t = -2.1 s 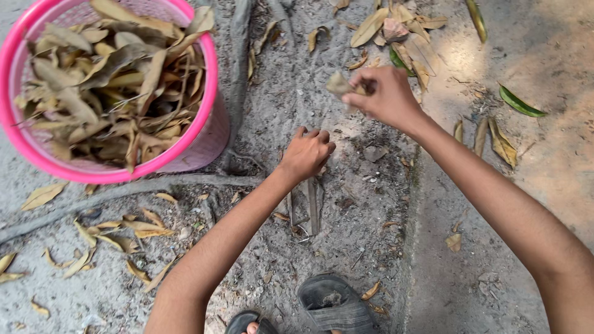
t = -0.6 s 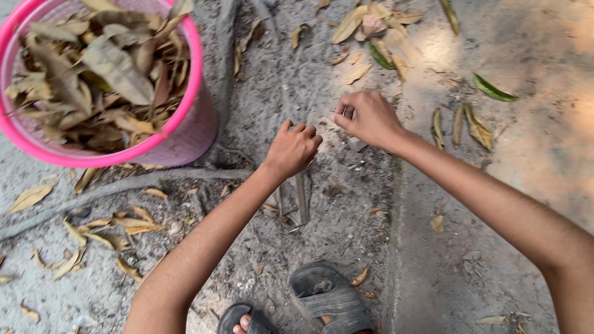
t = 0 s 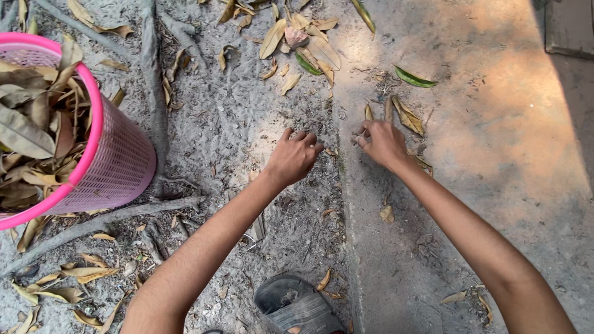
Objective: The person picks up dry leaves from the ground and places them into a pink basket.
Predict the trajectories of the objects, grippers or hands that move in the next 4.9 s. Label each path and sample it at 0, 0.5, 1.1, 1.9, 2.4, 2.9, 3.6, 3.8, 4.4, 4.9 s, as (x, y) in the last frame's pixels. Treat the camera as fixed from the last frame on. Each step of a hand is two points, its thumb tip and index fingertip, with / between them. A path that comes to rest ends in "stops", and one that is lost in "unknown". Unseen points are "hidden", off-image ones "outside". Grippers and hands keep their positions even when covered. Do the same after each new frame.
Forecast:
long yellow-brown dry leaf: (408, 116) (403, 109) (356, 111) outside (26, 178) stops
narrow curled dry leaves: (389, 109) (389, 109) (389, 109) (389, 109) (389, 109) (389, 109) (391, 107) (386, 110) (292, 145) (87, 90)
left hand: (310, 160)/(316, 150) (319, 161)/(330, 151) (301, 163)/(306, 151) (258, 164)/(261, 143) (257, 165)/(256, 154) (275, 170)/(280, 159) (284, 179)/(298, 168) (284, 181)/(295, 169) (271, 181)/(283, 172) (241, 184)/(251, 164)
right hand: (363, 141)/(364, 132) (393, 136)/(395, 116) (354, 107)/(353, 102) (65, 129)/(52, 113) (93, 187)/(76, 185) (261, 161)/(252, 154) (370, 138)/(376, 109) (369, 142)/(377, 121) (299, 156)/(289, 149) (105, 105)/(69, 71)

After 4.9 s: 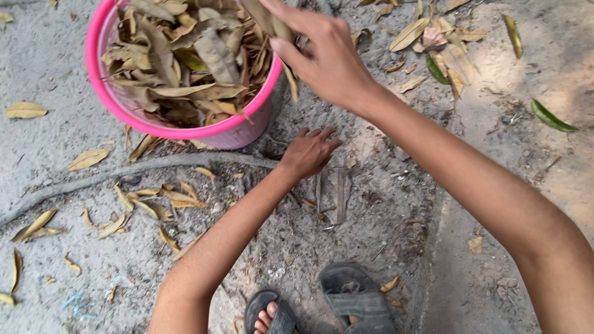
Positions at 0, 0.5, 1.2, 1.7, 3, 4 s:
pink plastic basket: (186, 65) (186, 65) (186, 65) (219, 79) (192, 93) (192, 93)
narrow curled dry leaves: (271, 26) (173, 50) stops
left hand: (324, 158)/(339, 142) (304, 174)/(315, 152) (304, 167)/(309, 144) (312, 155)/(316, 134) (322, 125)/(319, 123) (330, 125)/(327, 127)
right hand: (278, 45)/(267, 3) (231, 67)/(210, 24) (338, 140)/(326, 118) (337, 119)/(329, 104) (314, 82)/(312, 78) (306, 77)/(303, 74)

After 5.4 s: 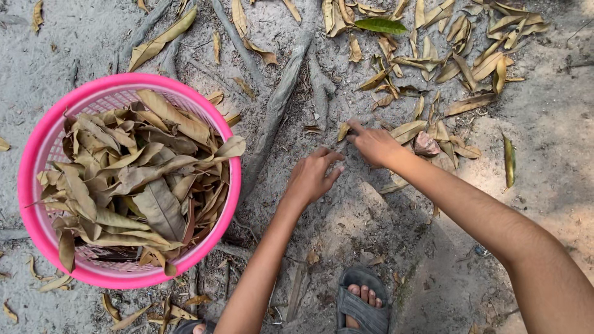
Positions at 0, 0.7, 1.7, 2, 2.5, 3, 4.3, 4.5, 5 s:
curled brown dry leaf: (344, 132) (288, 20) (136, 172) (136, 172) (136, 172) (136, 172) hidden hidden hidden
pale oval dry leaf: (408, 132) (408, 132) (408, 132) (408, 132) (393, 141) (400, 130) (168, 138) (165, 133) (157, 171)
left hand: (341, 170)/(340, 159) (336, 167)/(336, 157) (356, 181)/(359, 169) (357, 181)/(358, 169) (352, 184)/(353, 174) (351, 178)/(351, 168) (340, 177)/(342, 163) (343, 176)/(344, 162) (349, 175)/(350, 161)
right hand: (367, 148)/(351, 138) (308, 53)/(302, 40) (374, 137)/(369, 122) (394, 157)/(382, 144) (394, 158)/(387, 154) (395, 143)/(385, 140) (184, 168)/(184, 164) (184, 170)/(159, 164) (221, 139)/(204, 142)

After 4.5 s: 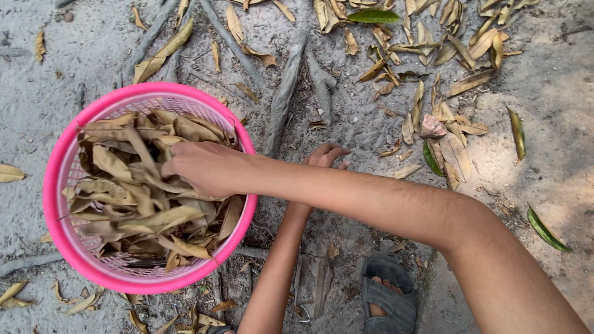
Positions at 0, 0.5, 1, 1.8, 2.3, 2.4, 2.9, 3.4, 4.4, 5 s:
pale oval dry leaf: (172, 142) (169, 175) (169, 175) (169, 175) (169, 175) (169, 175) (169, 175) hidden hidden hidden
slender olive dry leaf: hidden hidden hidden (367, 72) (101, 106) (110, 138) (144, 132) hidden hidden hidden
narrow tan dry leaf: hidden hidden hidden hidden hidden hidden hidden (307, 152) (313, 139) (185, 170)
left hand: (348, 166)/(346, 152) (354, 165)/(352, 151) (368, 162)/(370, 147) (361, 154)/(361, 140) (334, 164)/(328, 141) (333, 163)/(327, 139) (343, 154)/(338, 138) (358, 160)/(354, 142) (362, 191)/(361, 180) (360, 179)/(359, 163)
right hand: (193, 179)/(168, 176) (226, 140)/(210, 145) (381, 121)/(378, 102) (373, 95)/(371, 90) (157, 126)/(148, 120) (155, 130)/(146, 126) (230, 112)/(214, 108) (301, 121)/(288, 114) (327, 128)/(330, 128) (223, 139)/(223, 134)

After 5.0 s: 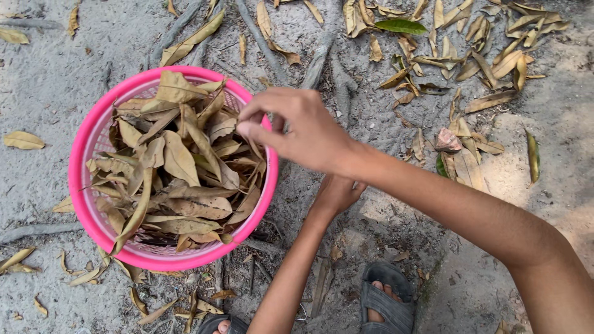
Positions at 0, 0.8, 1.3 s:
crumpled pinkish leaf: (447, 140) (419, 141) (415, 140)
small green leaf: (441, 166) (441, 166) (425, 148)
left hand: (364, 183)/(365, 168) (380, 184)/(382, 171) (382, 185)/(383, 174)
right hand: (245, 124)/(245, 119) (409, 156)/(415, 150) (409, 152)/(409, 153)

